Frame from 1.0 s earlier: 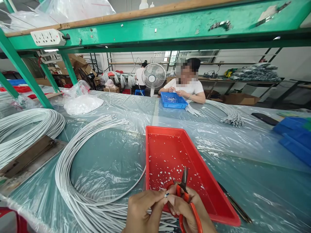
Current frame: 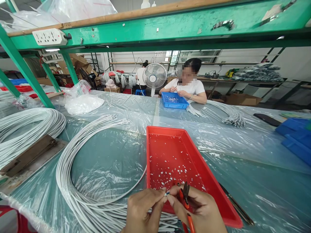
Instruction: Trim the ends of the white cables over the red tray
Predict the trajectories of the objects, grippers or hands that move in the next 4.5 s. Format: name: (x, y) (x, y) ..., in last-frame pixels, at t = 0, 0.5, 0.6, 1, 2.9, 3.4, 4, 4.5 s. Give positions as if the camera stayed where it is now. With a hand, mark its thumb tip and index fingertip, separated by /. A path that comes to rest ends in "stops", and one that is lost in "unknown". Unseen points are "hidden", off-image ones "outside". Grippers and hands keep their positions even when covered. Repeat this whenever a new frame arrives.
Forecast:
orange-handled scissors: (186, 202) (185, 199) (186, 200) (184, 202) (178, 190) (179, 190) (175, 191) (174, 193)
white cable: (166, 194) (166, 194) (167, 194) (168, 195) (168, 199) (160, 187) stops
left hand: (164, 199)/(171, 194) (161, 199)/(169, 194) (161, 200)/(170, 194) (165, 200)/(169, 195) (171, 202)/(182, 205) (163, 188)/(168, 191) (162, 191)/(167, 201) (162, 189)/(169, 200)
right hand: (166, 199)/(169, 200) (164, 201)/(170, 200) (164, 200)/(170, 202) (168, 198)/(171, 200) (166, 188)/(166, 193) (176, 187)/(181, 188) (175, 185)/(179, 192) (171, 186)/(177, 195)

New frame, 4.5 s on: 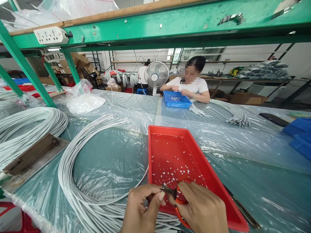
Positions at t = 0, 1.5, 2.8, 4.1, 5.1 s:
orange-handled scissors: (177, 195) (187, 200) (239, 201) (178, 197) (177, 199)
left hand: (165, 190)/(173, 202) (170, 197)/(178, 203) unknown
right hand: (174, 188)/(180, 197) (167, 195)/(168, 196) (225, 193)/(258, 215) (167, 195)/(187, 206) (165, 197)/(189, 209)

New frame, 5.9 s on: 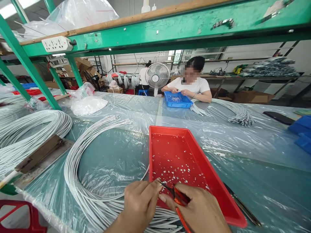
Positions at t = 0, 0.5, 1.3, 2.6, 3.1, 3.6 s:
orange-handled scissors: (175, 196) (183, 197) (183, 202) (176, 211) (181, 196) (184, 202)
white cable: (159, 182) (163, 190) (150, 189) stops
left hand: (157, 189)/(162, 185) (165, 191)/(170, 192) (156, 187)/(159, 182) (160, 187)/(160, 192) (159, 186)/(160, 186) (162, 185)/(162, 184)
right hand: (165, 192)/(185, 205) (165, 193)/(167, 192) (173, 192)/(169, 189) (170, 200)/(167, 200) (179, 187)/(174, 182) (170, 191)/(167, 188)

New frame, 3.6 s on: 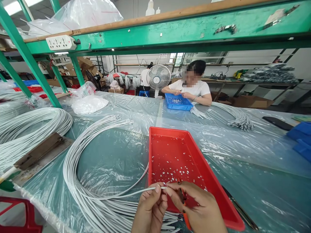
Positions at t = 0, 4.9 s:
orange-handled scissors: (183, 203) (180, 187)
white cable: (148, 189) (138, 180)
left hand: (161, 185)/(161, 184) (147, 180)/(149, 171)
right hand: (169, 191)/(166, 188) (170, 185)/(170, 205)

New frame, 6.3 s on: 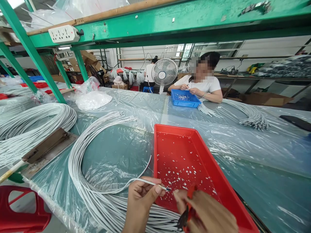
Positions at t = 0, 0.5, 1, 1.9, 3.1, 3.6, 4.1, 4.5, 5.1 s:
orange-handled scissors: (187, 208) (193, 179) (191, 206) (186, 198) (199, 171) (197, 205) (200, 208) (189, 205) (193, 201)
white cable: (148, 183) (154, 185) (154, 185) (155, 190) (155, 186) (155, 190) (173, 194) (171, 192) (154, 190)
left hand: (161, 185)/(160, 183) (167, 188)/(165, 185) (168, 190)/(167, 184) (170, 198)/(168, 190) (168, 187)/(165, 185) (170, 189)/(167, 186) (170, 199)/(176, 195) (172, 192)/(179, 200) (169, 192)/(172, 184)
right hand: (185, 201)/(173, 193) (195, 180)/(189, 173) (178, 197)/(176, 207) (173, 203)/(180, 211) (200, 172)/(195, 164) (179, 191)/(176, 190) (184, 194)/(184, 202) (169, 195)/(166, 189) (172, 189)/(171, 189)

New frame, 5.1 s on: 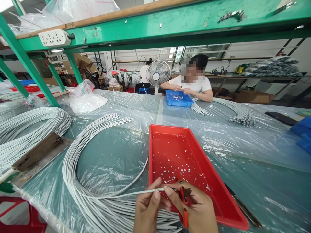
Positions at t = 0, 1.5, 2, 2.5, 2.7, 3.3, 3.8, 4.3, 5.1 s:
orange-handled scissors: (184, 199) hidden hidden (175, 202) (174, 206) (170, 206) (181, 199) (185, 202) (187, 187)
white cable: (147, 191) (135, 174) (136, 174) (142, 187) (141, 190) (141, 195) (142, 187) (144, 183) (151, 196)
left hand: (162, 191)/(165, 184) (140, 173)/(148, 180) (140, 173)/(149, 178) (149, 185)/(154, 187) (151, 187)/(155, 189) (152, 190)/(156, 192) (152, 183)/(156, 190) (151, 179)/(155, 184) (164, 196)/(163, 190)

